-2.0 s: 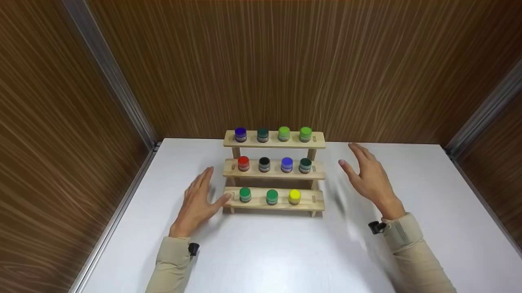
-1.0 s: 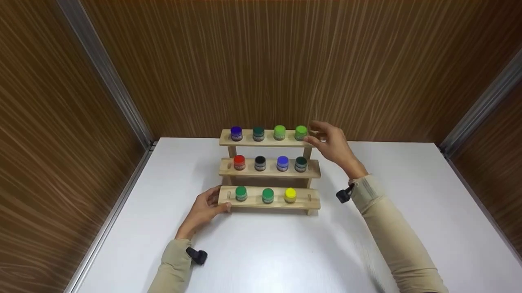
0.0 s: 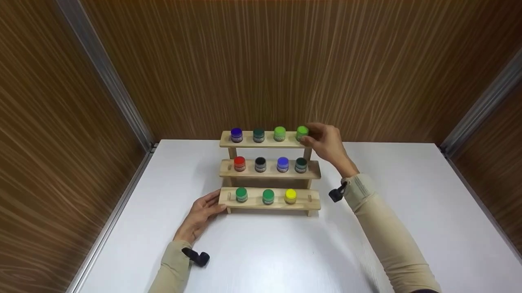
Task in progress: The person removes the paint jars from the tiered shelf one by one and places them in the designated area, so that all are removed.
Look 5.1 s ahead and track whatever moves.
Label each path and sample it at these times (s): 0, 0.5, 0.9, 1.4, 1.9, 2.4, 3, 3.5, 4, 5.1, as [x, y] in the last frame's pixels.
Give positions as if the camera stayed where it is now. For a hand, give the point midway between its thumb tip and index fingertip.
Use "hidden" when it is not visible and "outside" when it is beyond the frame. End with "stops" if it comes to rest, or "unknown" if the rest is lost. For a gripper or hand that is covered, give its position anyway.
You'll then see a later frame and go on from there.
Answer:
light green paint jar: [302, 133] [313, 131] [323, 132] [332, 135] [336, 147] [333, 158] [329, 168] stops
right hand: [306, 131] [318, 128] [328, 129] [338, 132] [341, 145] [338, 155] [335, 165] [335, 169] [336, 161] [304, 127]

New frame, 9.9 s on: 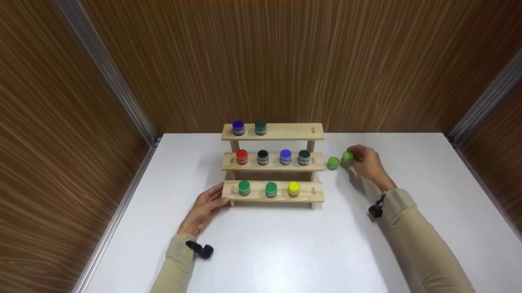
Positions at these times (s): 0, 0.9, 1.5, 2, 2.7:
right hand: [353, 154] [354, 155] [347, 136] [338, 125] [305, 119]

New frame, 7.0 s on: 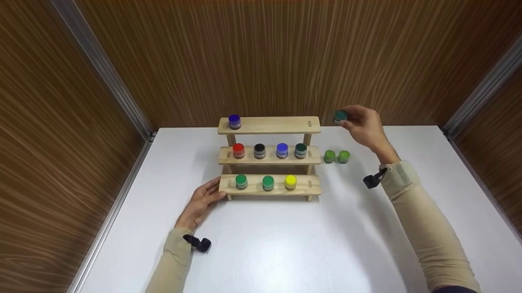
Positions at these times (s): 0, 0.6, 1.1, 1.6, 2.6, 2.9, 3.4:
dark green paint jar: [340, 117] [351, 128] [356, 139] [356, 149] [356, 156] stops
right hand: [345, 115] [357, 127] [362, 137] [363, 146] [362, 152] [362, 141] [343, 119]

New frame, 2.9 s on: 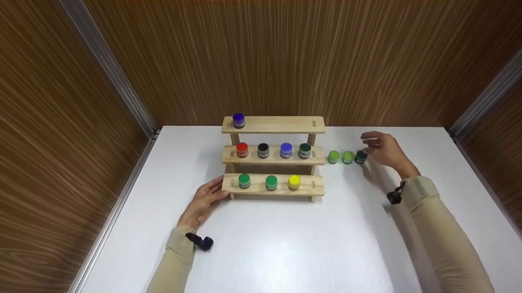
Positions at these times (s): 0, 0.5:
right hand: [367, 142] [348, 119]

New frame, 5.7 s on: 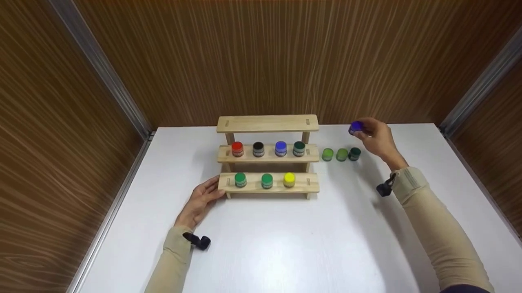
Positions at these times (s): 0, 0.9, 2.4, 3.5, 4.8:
dark blue paint jar: [356, 128] [367, 146] [366, 153] stops
right hand: [360, 126] [372, 145] [369, 134] [308, 142] [310, 142]

